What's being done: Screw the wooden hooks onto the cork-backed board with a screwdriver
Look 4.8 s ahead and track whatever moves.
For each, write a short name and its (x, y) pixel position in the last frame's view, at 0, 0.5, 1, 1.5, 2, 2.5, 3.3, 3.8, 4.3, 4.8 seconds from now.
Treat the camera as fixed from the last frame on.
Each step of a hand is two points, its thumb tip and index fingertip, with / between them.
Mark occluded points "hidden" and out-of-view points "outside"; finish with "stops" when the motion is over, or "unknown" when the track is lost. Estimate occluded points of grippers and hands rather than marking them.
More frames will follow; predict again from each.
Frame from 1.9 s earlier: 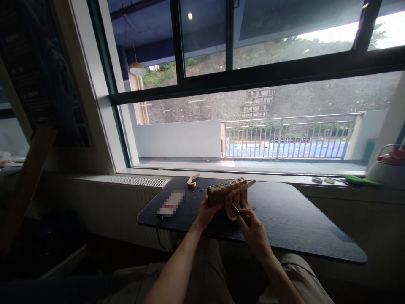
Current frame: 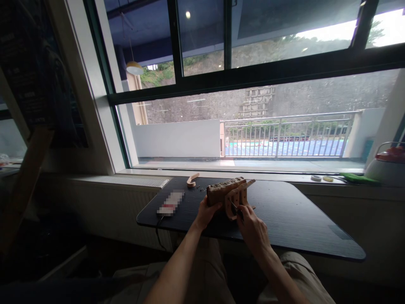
left hand: (222, 205)/(218, 196) (223, 204)/(217, 195) (222, 204)/(218, 196) (222, 205)/(217, 196) (221, 204)/(217, 195) (221, 204)/(217, 196) (222, 204)/(217, 196) (222, 204)/(217, 195) (228, 202)/(227, 181) unknown
right hand: (240, 215)/(237, 208) (238, 212)/(236, 209) (238, 213)/(235, 207) (243, 218)/(242, 204) (244, 217)/(245, 209) (248, 218)/(244, 208) (245, 217)/(242, 209) (245, 220)/(244, 213) (244, 218)/(243, 211) (239, 211)/(238, 208)

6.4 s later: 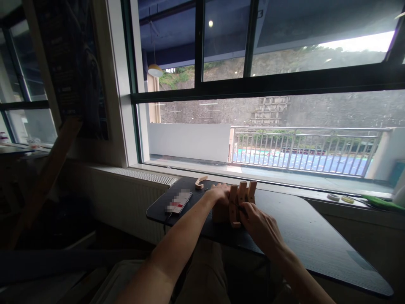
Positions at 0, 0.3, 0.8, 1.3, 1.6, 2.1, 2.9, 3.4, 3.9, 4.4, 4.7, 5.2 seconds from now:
black-handled screwdriver: (242, 209) (243, 210) (243, 210) (244, 210) (261, 209) (249, 227) (239, 190) (239, 190) (267, 208) (235, 233) stops
right hand: (245, 212)/(242, 209) (243, 211)/(243, 210) (246, 213)/(242, 209) (245, 213)/(241, 207) (261, 216)/(257, 214) (251, 234)/(246, 230) (241, 194)/(239, 191) (239, 193)/(237, 192) (269, 212)/(265, 211) (240, 240)/(237, 234) stops

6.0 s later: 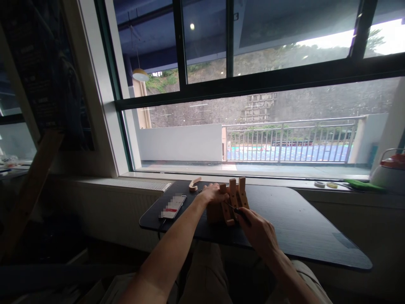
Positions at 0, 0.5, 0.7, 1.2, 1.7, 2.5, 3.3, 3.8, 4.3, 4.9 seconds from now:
black-handled screwdriver: (239, 213) (238, 210) (235, 208) (235, 205) (235, 206) (234, 205) (235, 205) (233, 204) (234, 204) (235, 206)
right hand: (241, 216)/(238, 209) (238, 212)/(235, 207) (234, 210)/(231, 208) (233, 206)/(233, 205) (234, 208)/(235, 207) (233, 207)/(231, 206) (234, 207)/(233, 205) (234, 204)/(232, 206) (236, 206)/(233, 204) (236, 207)/(236, 206)

